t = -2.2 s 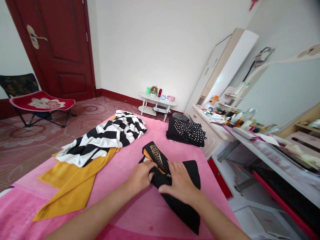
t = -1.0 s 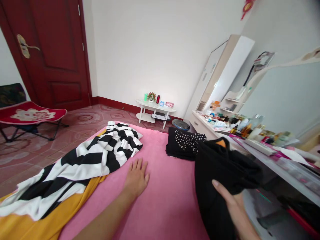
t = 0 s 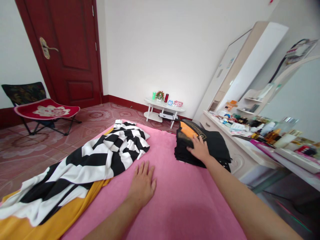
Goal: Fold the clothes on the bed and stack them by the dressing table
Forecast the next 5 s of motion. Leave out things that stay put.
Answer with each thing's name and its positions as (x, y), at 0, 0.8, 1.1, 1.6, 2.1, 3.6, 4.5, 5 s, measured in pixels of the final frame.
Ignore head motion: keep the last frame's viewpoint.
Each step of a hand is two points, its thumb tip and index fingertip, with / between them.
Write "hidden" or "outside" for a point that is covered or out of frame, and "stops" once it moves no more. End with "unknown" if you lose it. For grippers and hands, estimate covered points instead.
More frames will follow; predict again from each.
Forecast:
black top with gold patterned neckline: (204, 141) (198, 142) (205, 143) (204, 140) (203, 144) stops
left hand: (156, 178)/(155, 166) (156, 178)/(155, 166) (156, 178)/(155, 165) (156, 178)/(154, 165) (155, 181)/(153, 168) (145, 220)/(142, 196) (144, 223)/(141, 196) unknown
right hand: (190, 146)/(192, 136) (192, 125)/(198, 126) (174, 136)/(177, 132) (182, 142)/(185, 135) (166, 198)/(167, 182) unknown

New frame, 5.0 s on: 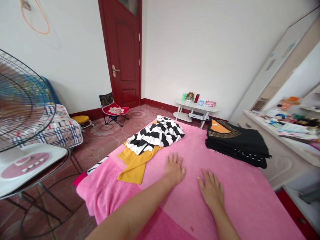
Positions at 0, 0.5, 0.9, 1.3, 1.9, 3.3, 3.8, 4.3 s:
black and white striped top: (155, 135) (155, 135) (155, 135) (157, 134) (185, 140) (186, 152) (190, 172) (193, 180)

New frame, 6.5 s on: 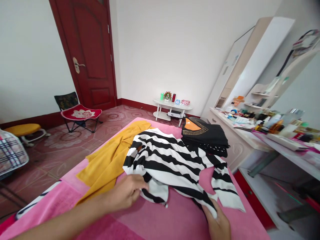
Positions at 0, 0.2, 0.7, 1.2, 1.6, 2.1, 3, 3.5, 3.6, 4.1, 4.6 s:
black and white striped top: (171, 162) (172, 158) (175, 162) (175, 160) (180, 160) (179, 161) (175, 165) (172, 200) (165, 208) (160, 196) (166, 183)
left hand: (138, 188)/(150, 189) (134, 132)/(142, 129) (143, 168)/(144, 149) (126, 123)/(133, 124) (154, 147)/(158, 135) (148, 149)/(155, 145) (143, 170)/(143, 171) (118, 232)/(112, 229) outside (152, 183)/(155, 180) (153, 164)/(153, 155)
right hand: (203, 202)/(203, 195) (209, 200)/(208, 196) (204, 200)/(214, 191) (203, 199)/(209, 194) (203, 200)/(209, 195) (201, 200)/(209, 193) (204, 203)/(210, 195) outside/(251, 219) outside (218, 211)/(215, 211) (194, 158)/(198, 153)

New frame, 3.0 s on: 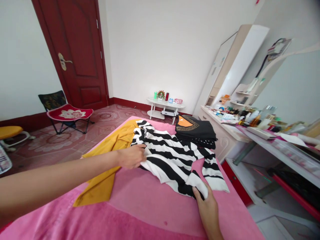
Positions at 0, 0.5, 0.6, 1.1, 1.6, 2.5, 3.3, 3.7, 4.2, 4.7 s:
black and white striped top: (171, 157) (169, 183) (163, 190) (158, 184) (163, 175) (163, 177) (155, 177) (157, 176) (160, 172) (159, 172)
left hand: (142, 163)/(142, 164) (125, 210)/(119, 210) (116, 224)/(111, 224) (151, 173)/(153, 171) (150, 159)/(150, 150) (151, 159)/(149, 149) (132, 138)/(129, 134) (146, 136)/(144, 128) (148, 130)/(148, 129) (148, 148)/(147, 140)
right hand: (196, 187)/(201, 181) (238, 204)/(231, 192) (237, 224)/(229, 211) (207, 190)/(205, 191) (188, 151)/(191, 146) (188, 149)/(190, 143) (177, 159)/(180, 153) stops

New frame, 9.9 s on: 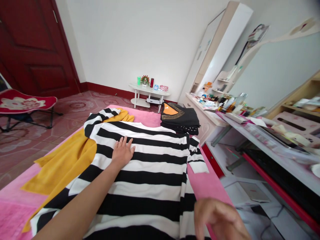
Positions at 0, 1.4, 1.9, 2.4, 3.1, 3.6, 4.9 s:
black and white striped top: (140, 173) hidden (148, 168) (147, 169) (147, 169) (147, 169) (143, 178)
left hand: (134, 147)/(132, 139) (134, 146)/(131, 138) (133, 145)/(131, 138) (139, 143)/(141, 138) (146, 140)/(143, 132) (112, 206)/(121, 177) outside

